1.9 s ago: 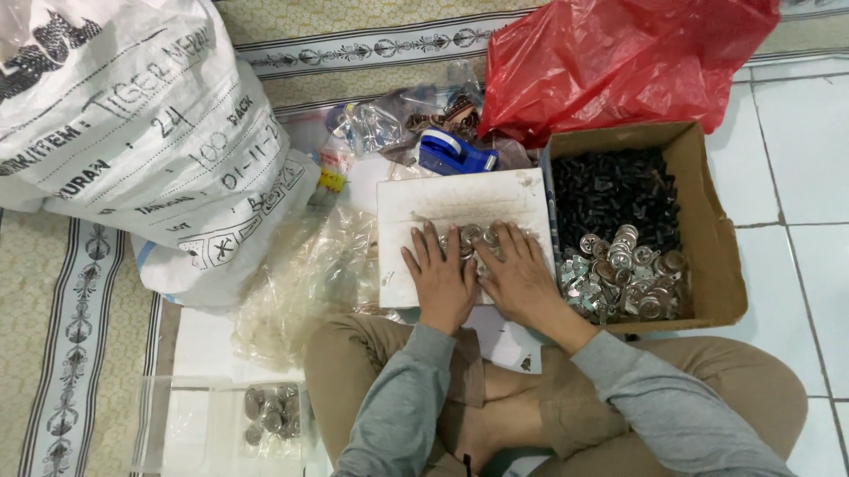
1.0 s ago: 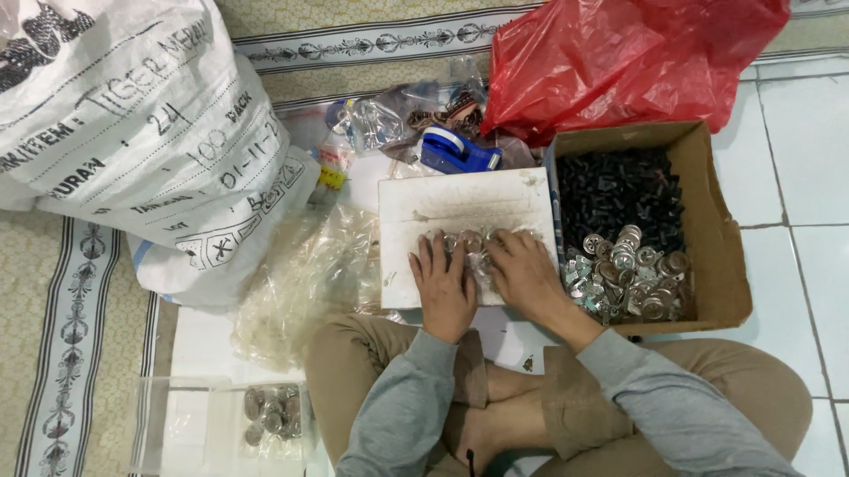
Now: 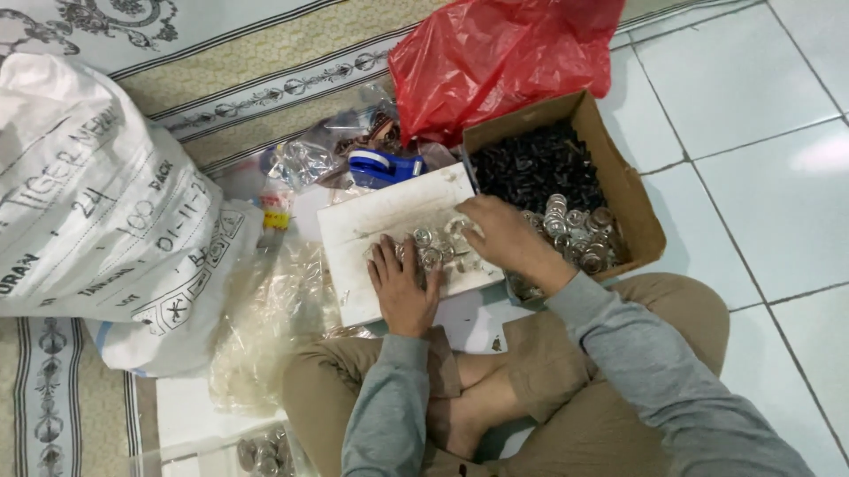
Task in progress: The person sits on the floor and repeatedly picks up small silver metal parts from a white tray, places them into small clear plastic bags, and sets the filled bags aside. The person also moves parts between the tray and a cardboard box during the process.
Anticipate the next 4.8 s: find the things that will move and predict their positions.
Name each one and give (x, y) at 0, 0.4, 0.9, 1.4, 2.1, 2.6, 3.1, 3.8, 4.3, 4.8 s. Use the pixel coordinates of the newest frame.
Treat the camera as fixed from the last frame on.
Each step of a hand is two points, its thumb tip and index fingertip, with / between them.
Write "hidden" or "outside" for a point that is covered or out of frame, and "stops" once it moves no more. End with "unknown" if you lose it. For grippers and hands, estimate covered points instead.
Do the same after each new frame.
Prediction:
handful of round silver metal parts: (562, 221) (557, 226) (541, 229) (545, 225) (555, 217) (560, 218) (564, 216) (436, 230) (427, 234) hidden
left hand: (441, 265)/(408, 239) (443, 265)/(397, 239) (433, 265)/(395, 241) (545, 250)/(538, 245) (546, 237)/(546, 231) (562, 230)/(557, 211) (562, 226)/(554, 213) (435, 237)/(426, 213) (404, 251)/(395, 231) (429, 267)/(425, 246)
right hand: (464, 231)/(455, 210) (560, 253)/(565, 220) (547, 251)/(547, 226) (559, 236)/(547, 231) (567, 230)/(563, 233) (565, 221)/(570, 214) (576, 217)/(580, 211) (442, 233)/(439, 217) (443, 235)/(435, 214) (433, 264)/(427, 233)

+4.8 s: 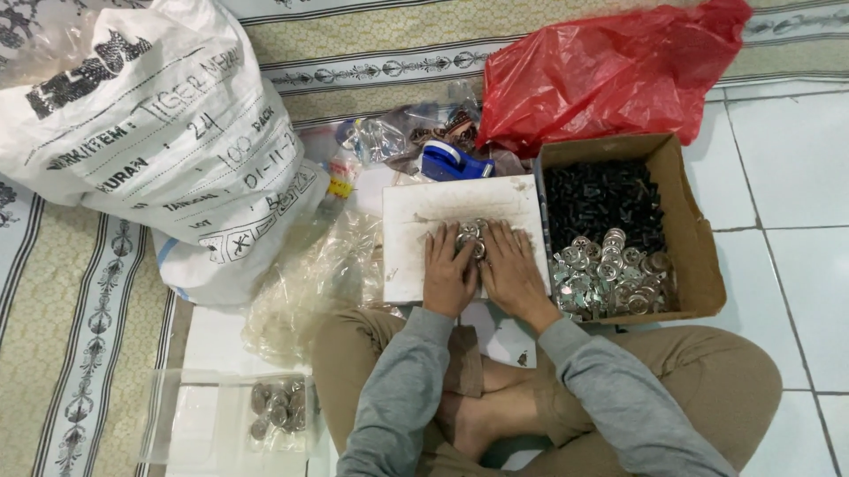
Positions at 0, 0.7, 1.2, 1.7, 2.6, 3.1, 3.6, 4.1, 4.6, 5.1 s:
small clear plastic bag: hidden hidden hidden hidden (308, 276) (291, 269) (399, 298) (414, 305) (427, 313) (453, 338)
left hand: (475, 262)/(476, 241) (466, 263)/(458, 226) (474, 267)/(451, 226) (397, 265)/(382, 251) (295, 283)/(296, 291) (254, 305)/(265, 300) (382, 322)/(381, 317) (430, 343)/(400, 315) (421, 349)/(422, 334) (440, 375)/(444, 369)
right hand: (480, 260)/(481, 230) (478, 263)/(486, 221) (473, 263)/(491, 227) (479, 267)/(503, 233) (483, 260)/(501, 234) (482, 261)/(502, 232) (427, 355)/(418, 323) (442, 338)/(443, 342) (454, 337)/(449, 330) (460, 371)/(452, 360)

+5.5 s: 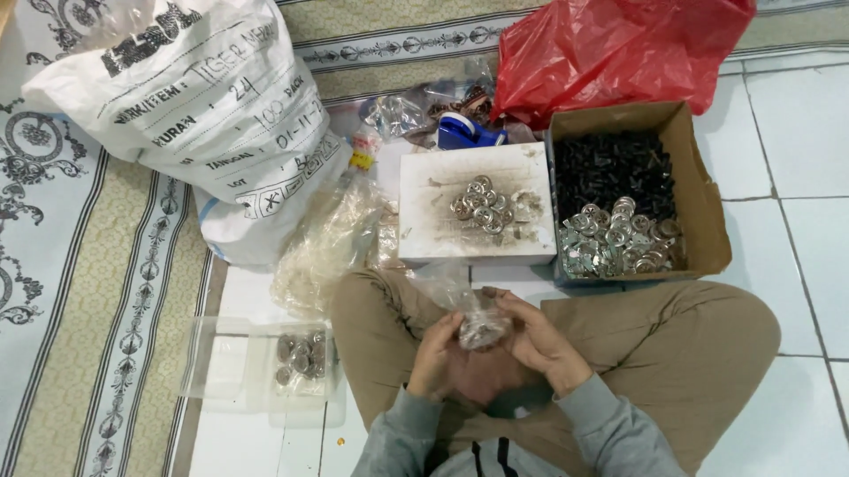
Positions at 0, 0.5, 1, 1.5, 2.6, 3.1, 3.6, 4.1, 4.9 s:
small clear plastic bag: (466, 307) (472, 285) (467, 291) (477, 278) (413, 200) (426, 201) (424, 198) (436, 200) (431, 194)
left hand: (459, 315)/(474, 316) (454, 314)/(455, 310) (459, 294)/(456, 309) (464, 306)/(457, 304) (432, 222)/(427, 222) (439, 217)/(438, 220) (440, 215)/(438, 209) (443, 221)/(446, 209) (420, 208)/(419, 200)
right hand: (495, 303)/(494, 301) (500, 302)/(502, 288) (486, 304)/(485, 283) (495, 309)/(500, 273) (488, 219)/(496, 198) (476, 221)/(482, 200) (472, 208)/(485, 207) (467, 215)/(472, 210) (456, 194)/(459, 182)

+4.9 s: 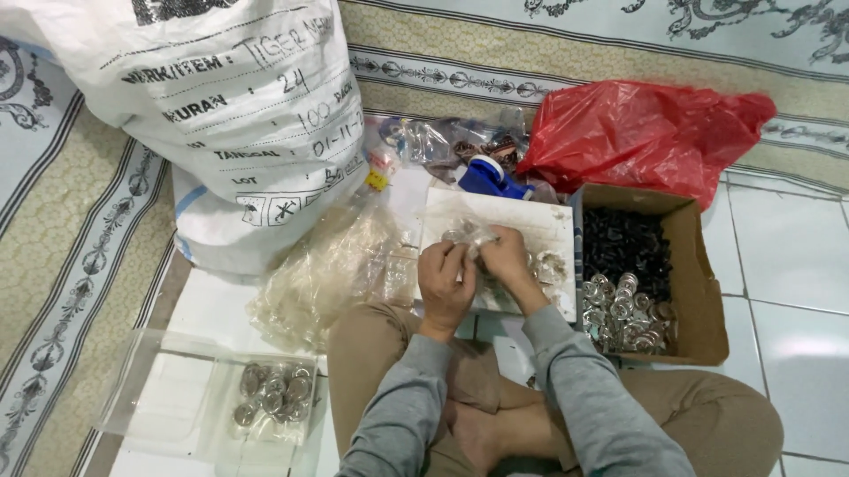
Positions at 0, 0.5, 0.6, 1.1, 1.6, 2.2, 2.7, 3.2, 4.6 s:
small clear plastic bag: (463, 237) (451, 229) (450, 229) (451, 230) (461, 230) (440, 224) (446, 225) (454, 223) (455, 225)
pile of round silver metal parts: (500, 245) (498, 247) (498, 246) (499, 248) (491, 253) (480, 256) (494, 255) stops
right hand: (479, 239)/(480, 227) (487, 272)/(493, 241) (485, 270)/(489, 243) (499, 252)/(498, 247) (483, 249)/(488, 241) (475, 235)/(476, 238) (500, 229)/(497, 227) (491, 270)/(489, 247) (483, 252)/(490, 238)

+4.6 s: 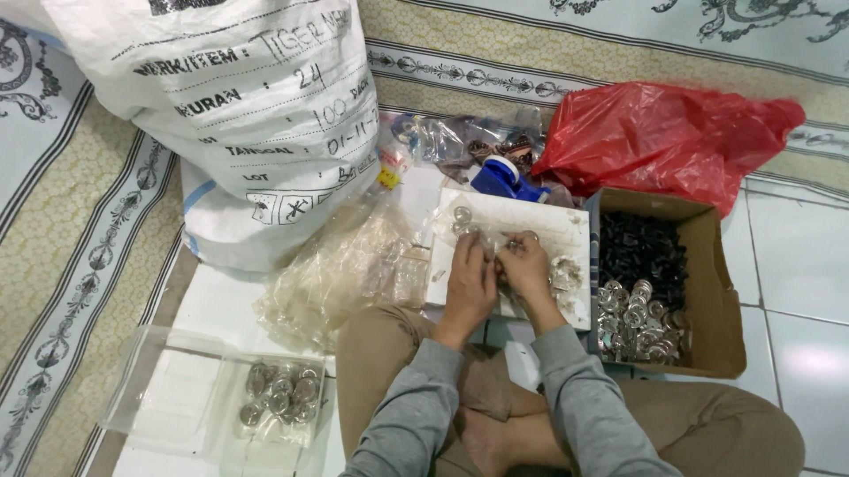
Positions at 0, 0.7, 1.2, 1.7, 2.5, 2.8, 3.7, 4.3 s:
pile of round silver metal parts: (507, 252) (534, 258) (534, 255) (530, 255) (522, 246) (526, 244) (513, 265) (495, 244)
right hand: (497, 254)/(504, 240) (534, 296)/(547, 247) (525, 288)/(545, 260) (526, 290)/(544, 277) (517, 260)/(508, 248) (517, 253)/(538, 231) (510, 268)/(522, 249) (491, 254)/(501, 229)

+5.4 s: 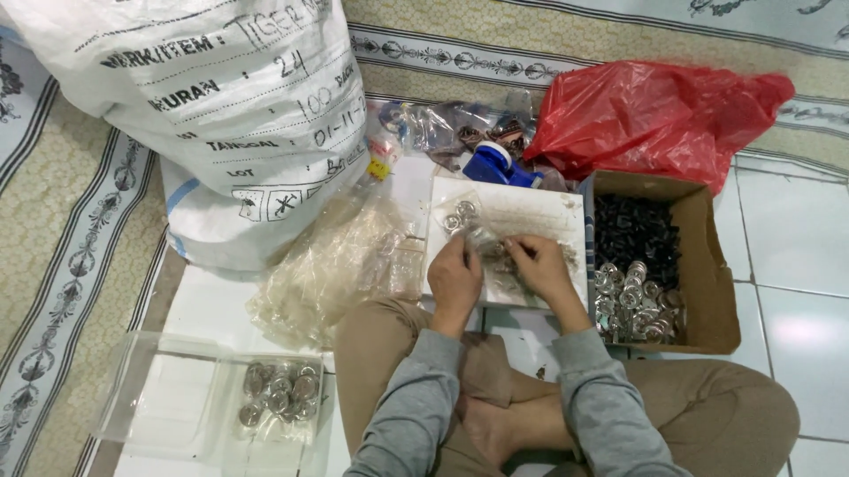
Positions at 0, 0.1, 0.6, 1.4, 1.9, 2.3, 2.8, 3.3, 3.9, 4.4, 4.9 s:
small clear plastic bag: (467, 225) (464, 224) (464, 221) (469, 228) (464, 228) (465, 229) (464, 228) (467, 225) (480, 229) (487, 233) (481, 228)
pile of round silver metal parts: (462, 219) (460, 219) (460, 216) (463, 218) (461, 219) (460, 220) (459, 220) (460, 220) (475, 221) (485, 225) (479, 220)
left hand: (473, 248)/(471, 257) (473, 256)/(470, 261) (478, 252)/(476, 247) (470, 243)/(469, 240) (461, 240)/(461, 237) (457, 240)/(456, 237) (461, 241)/(458, 238) (469, 251)/(471, 245) (497, 263)/(486, 228) (482, 265)/(478, 267) (473, 254)/(477, 246)
right hand: (506, 243)/(502, 242) (530, 248)/(529, 241) (524, 271)/(535, 257) (522, 277)/(538, 267) (511, 266)/(521, 249) (489, 265)/(499, 233) (485, 269)/(497, 251) (480, 249)/(494, 234) (516, 252)/(513, 238) (496, 285)/(491, 266) (487, 283)/(477, 268)

